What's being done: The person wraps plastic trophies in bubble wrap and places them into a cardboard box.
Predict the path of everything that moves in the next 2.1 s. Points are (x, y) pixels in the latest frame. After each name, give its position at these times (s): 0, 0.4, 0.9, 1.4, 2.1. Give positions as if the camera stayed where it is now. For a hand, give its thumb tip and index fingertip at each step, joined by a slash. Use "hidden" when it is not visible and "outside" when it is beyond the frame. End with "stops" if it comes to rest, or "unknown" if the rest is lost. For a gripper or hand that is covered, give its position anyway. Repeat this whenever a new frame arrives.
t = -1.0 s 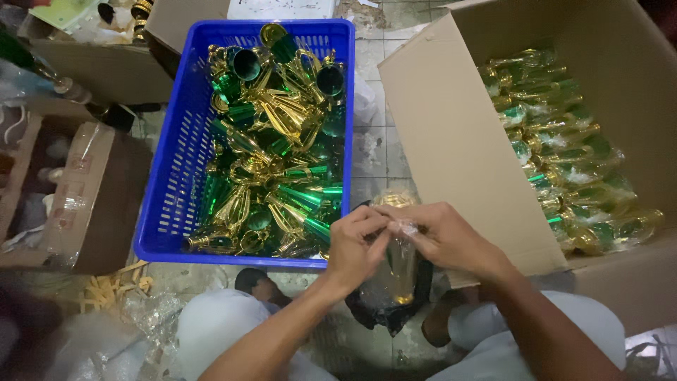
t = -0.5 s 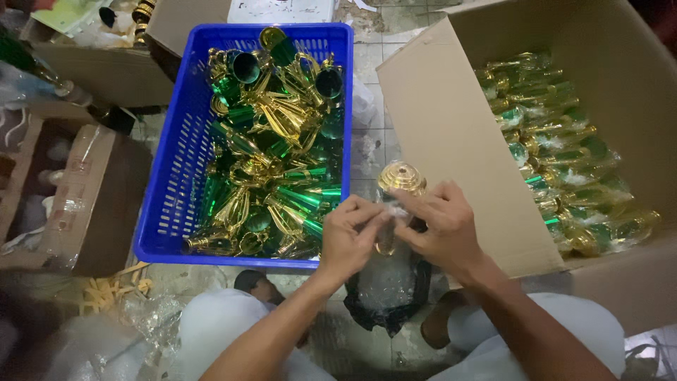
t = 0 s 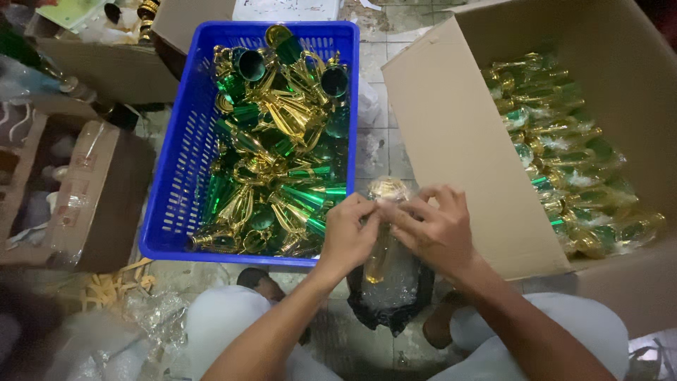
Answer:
gold trophy in clear plastic wrap: (382, 232) (393, 226) (388, 240) (390, 249) (386, 247)
right hand: (394, 221)/(387, 213) (398, 213)/(389, 204) (397, 213)/(393, 205) (400, 213)/(400, 228) (393, 226)/(391, 213)

